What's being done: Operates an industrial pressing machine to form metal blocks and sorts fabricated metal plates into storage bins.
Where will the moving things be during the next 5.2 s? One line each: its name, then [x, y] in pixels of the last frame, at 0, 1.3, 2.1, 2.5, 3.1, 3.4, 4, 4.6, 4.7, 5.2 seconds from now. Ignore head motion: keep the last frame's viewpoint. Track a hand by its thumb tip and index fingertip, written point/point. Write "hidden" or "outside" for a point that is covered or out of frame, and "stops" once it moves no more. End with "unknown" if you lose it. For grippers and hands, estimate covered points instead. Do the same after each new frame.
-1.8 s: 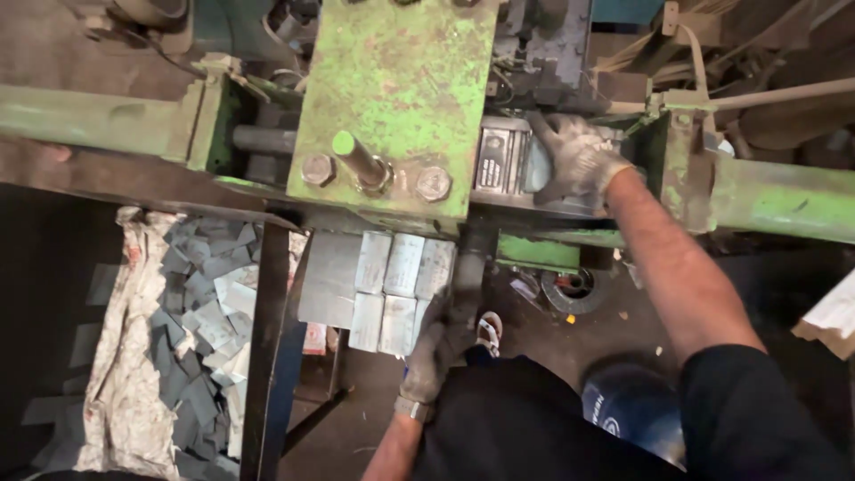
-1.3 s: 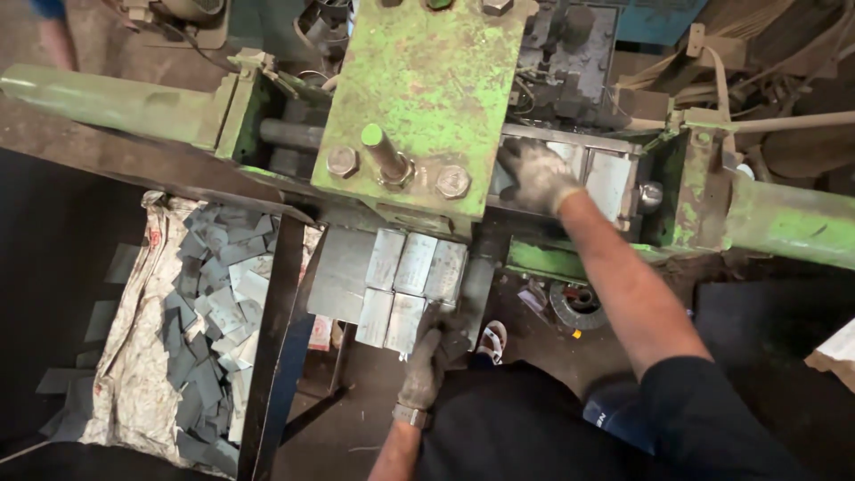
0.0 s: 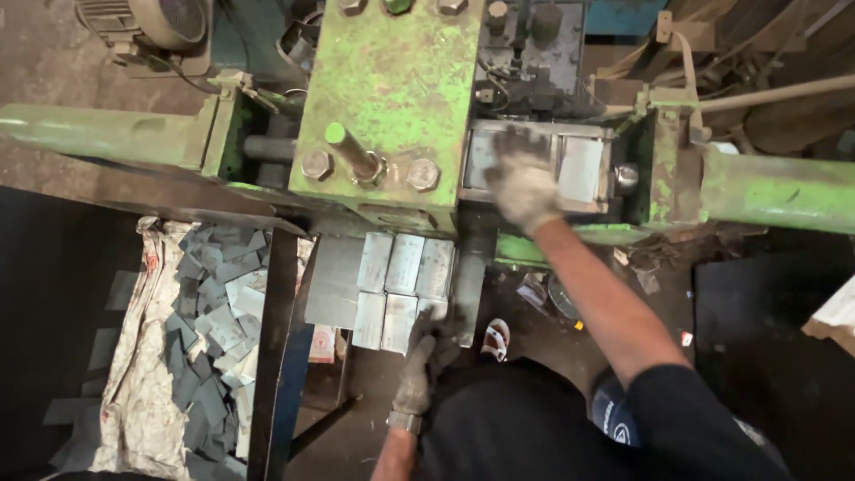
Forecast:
small stack of gray metal plates: hidden hidden hidden hidden hidden [212, 379] [194, 406] [172, 395] [177, 383] [332, 346]
left hand: [430, 342]/[429, 314] [439, 342]/[441, 314] [332, 420]/[325, 404] [224, 444]/[208, 450] [233, 391]/[207, 391] [230, 395]/[216, 391] [193, 426]/[198, 406] [150, 397]/[167, 371] [151, 374]/[175, 348] [357, 357]/[361, 334]
right hand: [489, 174]/[501, 162] [560, 226]/[565, 200] [550, 267]/[537, 266] unknown

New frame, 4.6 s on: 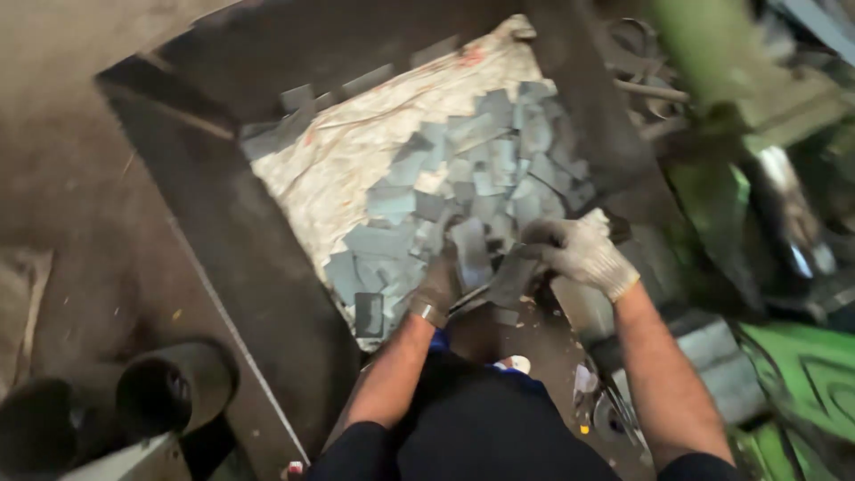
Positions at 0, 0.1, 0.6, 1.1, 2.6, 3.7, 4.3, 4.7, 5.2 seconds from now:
gray metal plate: [704, 245] [704, 245] [704, 245] [704, 245] [704, 245] [704, 245] [704, 245] [704, 245] outside
gray metal plate: outside outside outside outside [748, 361] [736, 346] stops
small stack of gray metal plates: [470, 257] [514, 275] [685, 431] [686, 415] [731, 330] [704, 304] [677, 293] [658, 282] [643, 268]
left hand: [455, 237]/[481, 227] [512, 243]/[540, 238] [654, 435]/[683, 427] [637, 420]/[652, 427] [742, 349]/[739, 339] [708, 326]/[706, 317] [680, 312]/[680, 302] [670, 305]/[672, 298] [650, 285]/[659, 268]
right hand: [531, 251]/[529, 240] [562, 269]/[563, 254] [673, 469]/[763, 417] [691, 479]/[764, 435] [778, 383]/[807, 377] unknown

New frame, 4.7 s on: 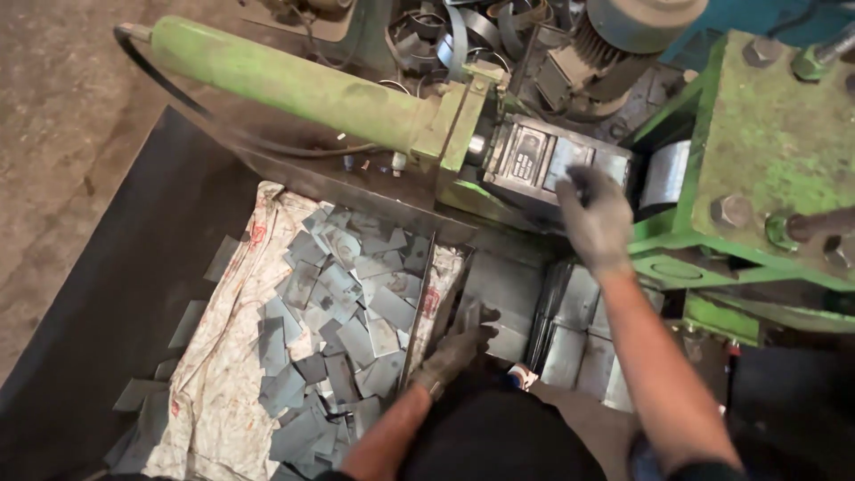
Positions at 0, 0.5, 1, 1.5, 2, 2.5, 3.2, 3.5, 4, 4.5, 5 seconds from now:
gray metal plate: [612, 168] [612, 168] [612, 168] [612, 168] [612, 168] [613, 162] [673, 318] [652, 309] stops
gray metal plate: [564, 163] [570, 146] [592, 313] [647, 303] hidden hidden hidden hidden hidden hidden hidden
small stack of gray metal plates: [472, 317] [454, 316] [525, 291] [567, 296] [534, 294] [486, 306] [553, 295] [550, 297] [549, 295] [534, 298] [495, 322]
left hand: [489, 331]/[492, 316] [464, 328]/[467, 303] [529, 311]/[531, 283] [571, 314]/[561, 288] [540, 311]/[539, 289] [500, 314]/[495, 293] [553, 318]/[552, 302] [553, 313]/[549, 288] [554, 314]/[551, 286] [538, 317]/[543, 300] [490, 328]/[504, 335]
right hand: [566, 188]/[578, 173] [547, 154]/[560, 157] [622, 323]/[630, 306] [633, 314]/[650, 300] [585, 280]/[605, 260] [597, 167]/[605, 162] [695, 333]/[705, 319] [664, 307]/[681, 294] [595, 311]/[652, 288] [554, 319]/[577, 280] [494, 359]/[507, 287]

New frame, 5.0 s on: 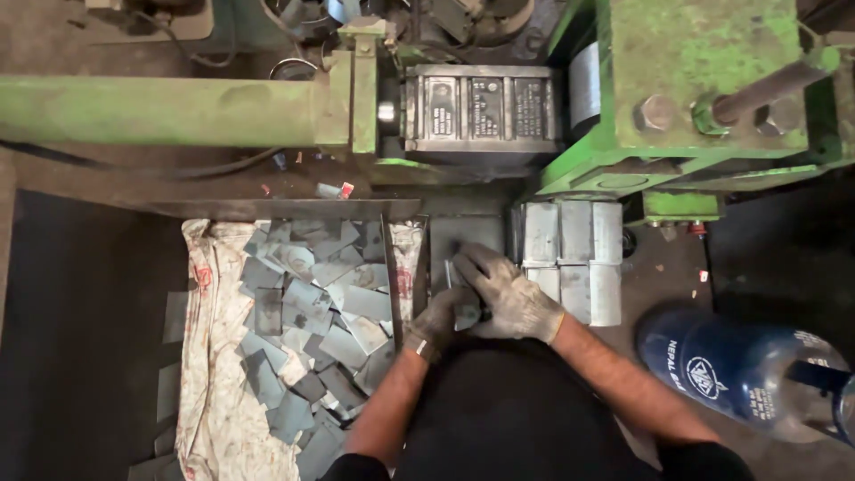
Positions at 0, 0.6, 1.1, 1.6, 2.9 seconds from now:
small stack of gray metal plates: [461, 291] [432, 115] [474, 105] [518, 104] [499, 88]
left hand: [462, 294]/[478, 294] [407, 282]/[429, 272] [408, 277]/[431, 270] [422, 272]/[438, 271] [430, 278]/[454, 273]
right hand: [468, 332]/[458, 258] [437, 151]/[424, 56] [490, 138]/[465, 54] [526, 123]/[515, 79] [475, 184]/[474, 155]

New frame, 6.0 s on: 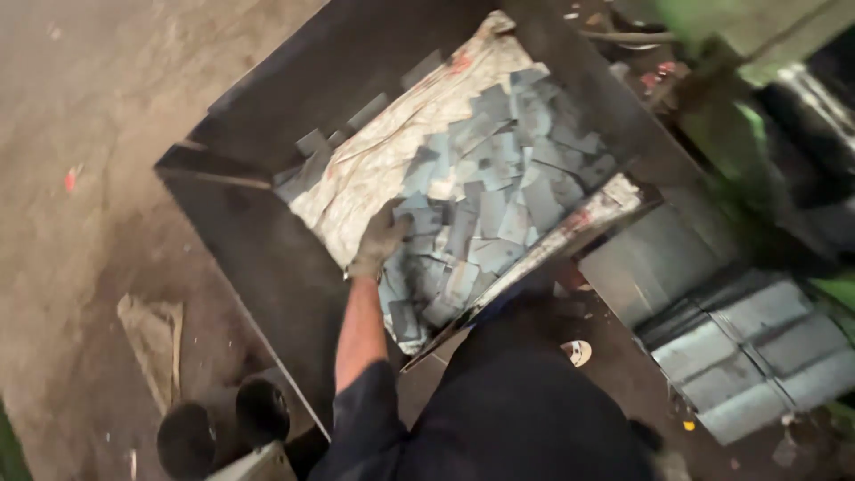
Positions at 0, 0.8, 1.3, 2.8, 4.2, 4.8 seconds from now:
small stack of gray metal plates: [417, 216] [666, 336] [711, 385] [659, 310] [642, 309] [675, 330]
embossed metal plate: hidden hidden hidden [795, 427] [786, 402] hidden
left hand: [409, 222]/[406, 203] [658, 320]/[692, 327] [662, 388]/[688, 389] [675, 328]/[668, 300] [652, 329]/[654, 310] [688, 348]/[685, 314]

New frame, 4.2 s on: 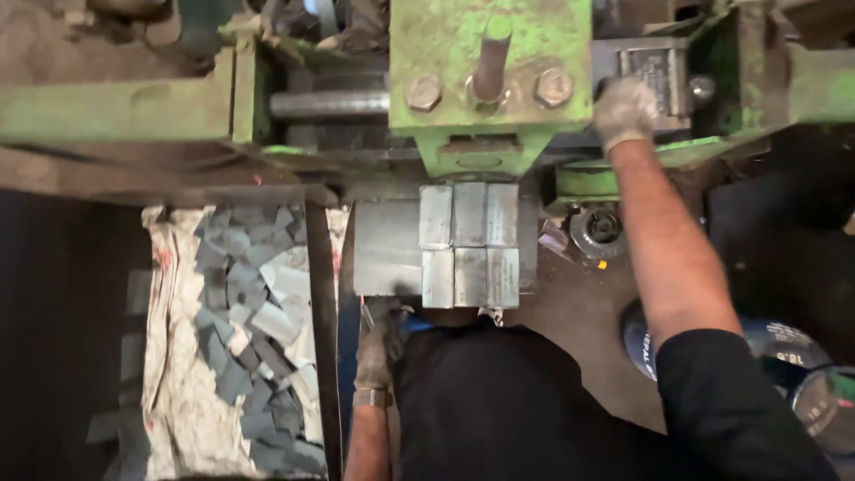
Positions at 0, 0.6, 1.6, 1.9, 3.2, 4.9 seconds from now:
small stack of gray metal plates: [369, 315] [394, 309] [397, 297] [362, 308] [403, 293] [629, 137]
embossed metal plate: hidden hidden hidden hidden [434, 282] [448, 271]
left hand: [383, 322]/[382, 305] [405, 314]/[397, 290] [411, 310]/[408, 288] [382, 313]/[378, 289] [413, 306]/[402, 278] [518, 245]/[526, 219]
right hand: [612, 92]/[617, 92] [517, 308]/[517, 288] [498, 265]/[524, 240] [564, 121]/[576, 116] [446, 300]/[455, 282] [622, 173]/[631, 101]

